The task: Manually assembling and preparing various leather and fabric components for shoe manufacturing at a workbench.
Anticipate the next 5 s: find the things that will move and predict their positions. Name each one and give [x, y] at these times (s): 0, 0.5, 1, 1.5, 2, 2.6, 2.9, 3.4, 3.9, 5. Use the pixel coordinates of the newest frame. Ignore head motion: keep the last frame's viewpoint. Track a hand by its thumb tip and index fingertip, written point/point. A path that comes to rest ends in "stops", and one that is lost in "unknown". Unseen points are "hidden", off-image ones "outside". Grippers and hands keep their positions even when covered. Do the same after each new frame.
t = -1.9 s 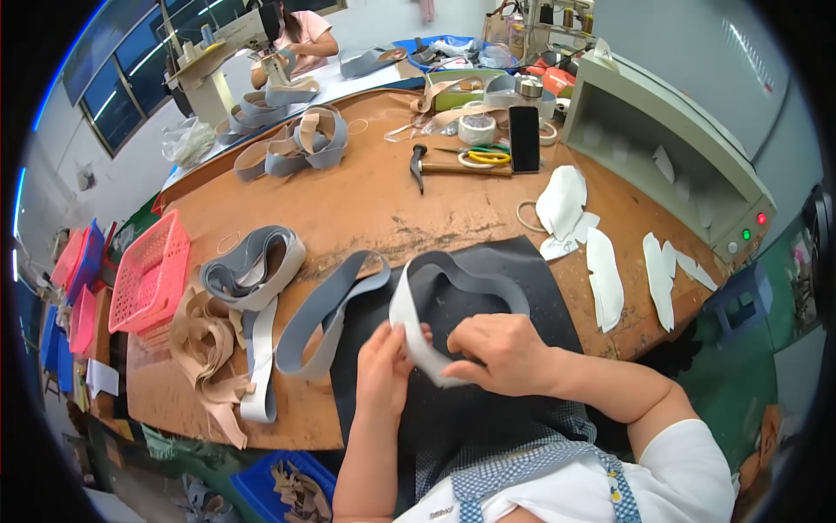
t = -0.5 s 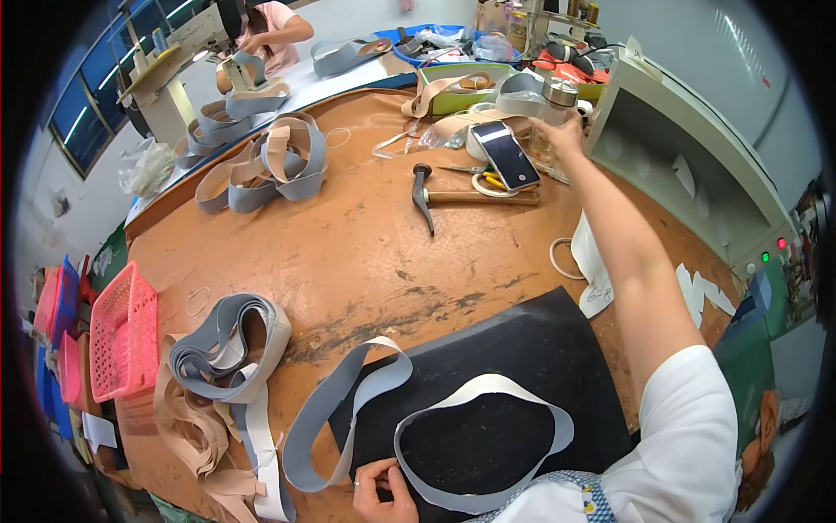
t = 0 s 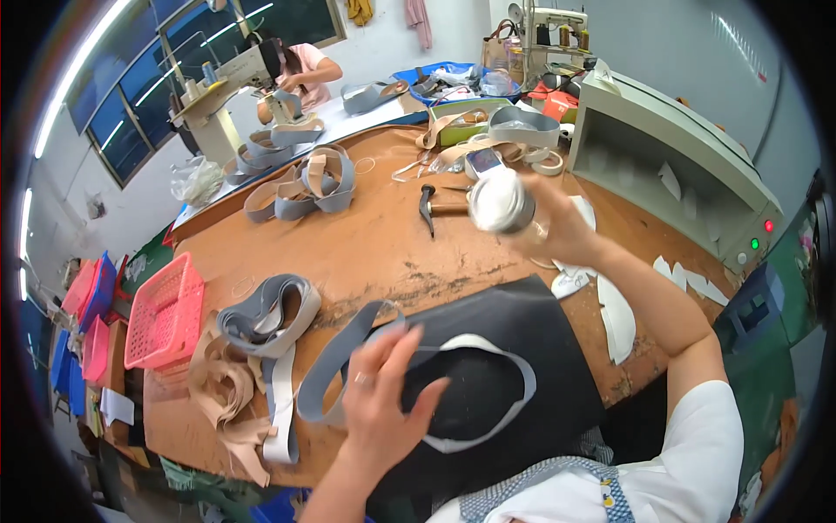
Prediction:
clear glass bottle: [520, 225] [412, 481] [329, 479] [332, 455] [358, 471] hidden hidden hidden outside [419, 454]
steel bottle lid with blue lining: [499, 201] [362, 470] [279, 504] outside outside outside outside outside hidden [332, 471]
round metal tea strainer: hidden hidden hidden [339, 425] [282, 475] [310, 469] [310, 468] [286, 488] [248, 517] hidden
left hand: [436, 375]/[416, 334] [372, 412]/[341, 390] [343, 455]/[304, 409] [391, 499]/[345, 429] outside/[290, 476] [317, 519]/[319, 473] [326, 504]/[319, 469] [308, 485]/[300, 457] outside/[266, 516] [335, 436]/[280, 375]
right hand: [515, 245]/[512, 183] [402, 414]/[381, 374] [358, 407]/[325, 380] [363, 409]/[343, 375] [376, 419]/[369, 377] unknown

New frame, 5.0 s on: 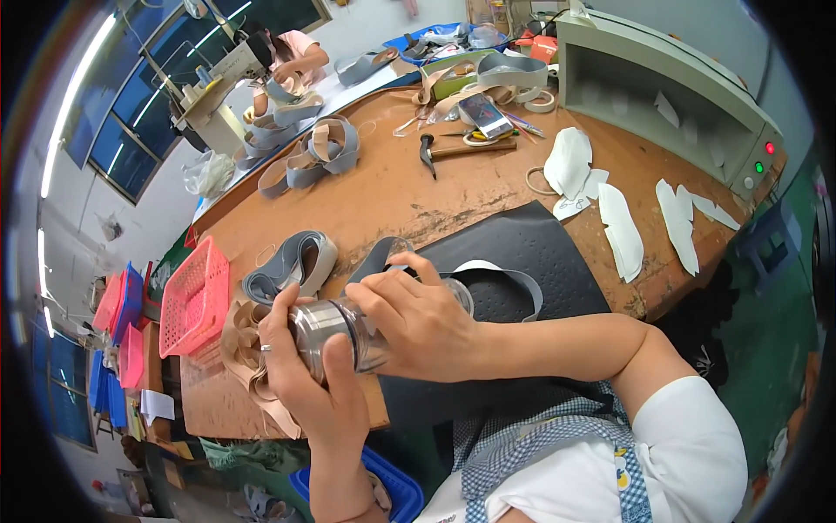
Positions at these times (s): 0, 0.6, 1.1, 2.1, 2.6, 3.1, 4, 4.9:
gray-blue leather loop with white backing: [494, 288] [494, 288] [494, 288] [494, 288] [494, 288] [482, 313] [495, 313] [485, 321]
clear glass bottle: [398, 320] [392, 309] [457, 151] [526, 100] [518, 91] stops
steel bottle lid with blue lining: [321, 337] [337, 312] [431, 143] [526, 64] hidden hidden [517, 64] [517, 64]
left hand: [334, 327]/[293, 290] [304, 326]/[284, 273] [368, 357]/[338, 337] [409, 397]/[406, 396] [401, 366]/[403, 361] [424, 372]/[419, 362] [500, 339]/[490, 326] [422, 330]/[446, 316]
right hand: [369, 355]/[350, 289] [406, 346]/[361, 280] [457, 187]/[449, 130] [512, 93]/[532, 81] [517, 263]/[505, 244] [471, 369]/[463, 348] [509, 351]/[514, 352] [504, 354]/[514, 353]

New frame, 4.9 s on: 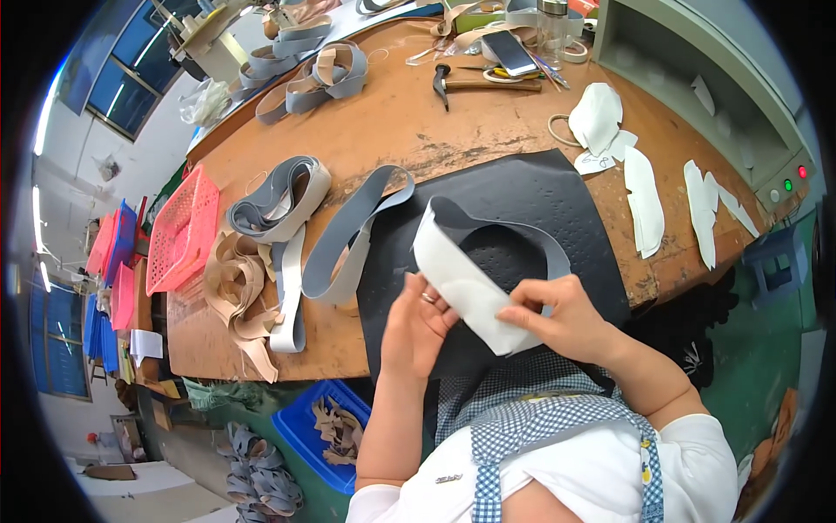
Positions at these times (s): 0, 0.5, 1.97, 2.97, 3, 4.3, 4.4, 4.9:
gray-blue leather loop with white backing: [483, 272] [484, 242] [474, 265] [479, 164] [490, 155] [476, 197] stops
tapered beige lining strip: hidden hidden hidden hidden hidden [186, 279] [199, 269] [73, 279]
tangled bunch of beige strips: [239, 290] [239, 290] [239, 290] [239, 290] [239, 290] [234, 309] [240, 299] [275, 262]
left hand: [412, 277]/[441, 263] [483, 300]/[494, 289] [424, 306]/[445, 270] [384, 243]/[361, 191] [397, 235]/[384, 183] [188, 227]/[194, 247] [204, 221]/[210, 241] unknown
right hand: [502, 316]/[513, 315] [493, 259]/[498, 270] [544, 241]/[531, 259] [498, 133]/[482, 128] [495, 119]/[476, 108] [282, 272]/[243, 228] [247, 275]/[220, 225] [303, 138]/[309, 115]

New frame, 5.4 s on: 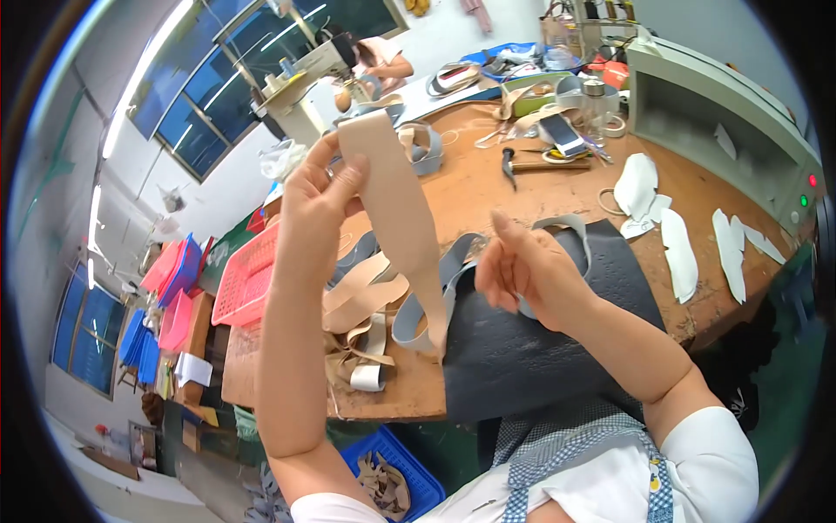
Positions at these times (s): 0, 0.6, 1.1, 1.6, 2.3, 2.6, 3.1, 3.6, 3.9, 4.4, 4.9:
gray-blue leather loop with white backing: [555, 255] [555, 255] [555, 255] [555, 255] [538, 313] [536, 319] [538, 319] [543, 313] [538, 321] [533, 322] [524, 331]
tapered beige lining strip: [396, 203] [561, 332] [557, 352] [645, 375] [534, 305] [528, 314] [530, 313] [532, 316] [532, 317] [528, 317] [524, 322]
left hand: [369, 155]/[372, 139] [530, 329]/[538, 302] [541, 346]/[546, 338] [542, 310]/[542, 290] [530, 351]/[532, 337] [532, 360]/[518, 332] [534, 357]/[528, 335] [524, 354]/[516, 346] [524, 362]/[519, 357] [535, 364]/[525, 365] [530, 367]/[525, 358]
right hand: [506, 209]/[481, 285] [566, 331]/[546, 332] [612, 333]/[595, 359] [676, 392]/[656, 393] [557, 311]/[531, 307] [553, 344]/[541, 340] [560, 345]/[545, 338] [557, 337]/[558, 307] [566, 332]/[544, 316] [539, 339]/[536, 319] [544, 316]/[535, 311]

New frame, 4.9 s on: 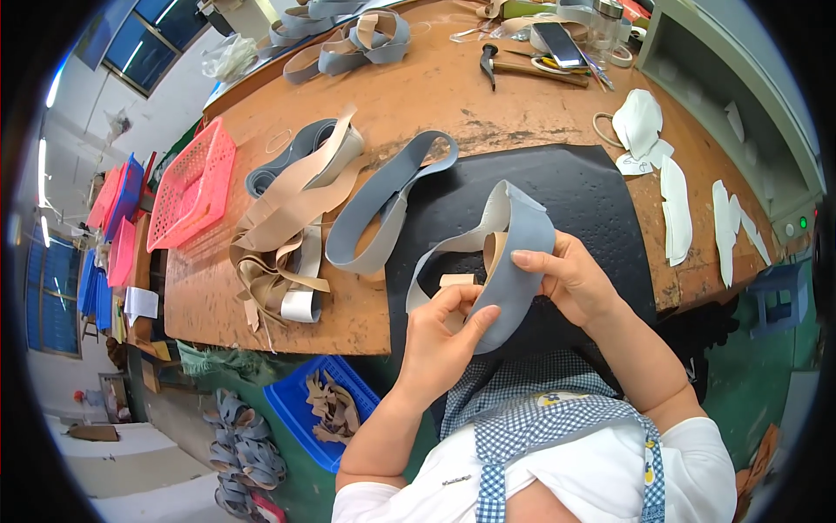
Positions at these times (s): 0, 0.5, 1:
gray-blue leather loop with white backing: [490, 264] [487, 276] [487, 284]
right hand: [520, 253]/[506, 241] [512, 265]/[503, 246] [511, 272]/[504, 252]

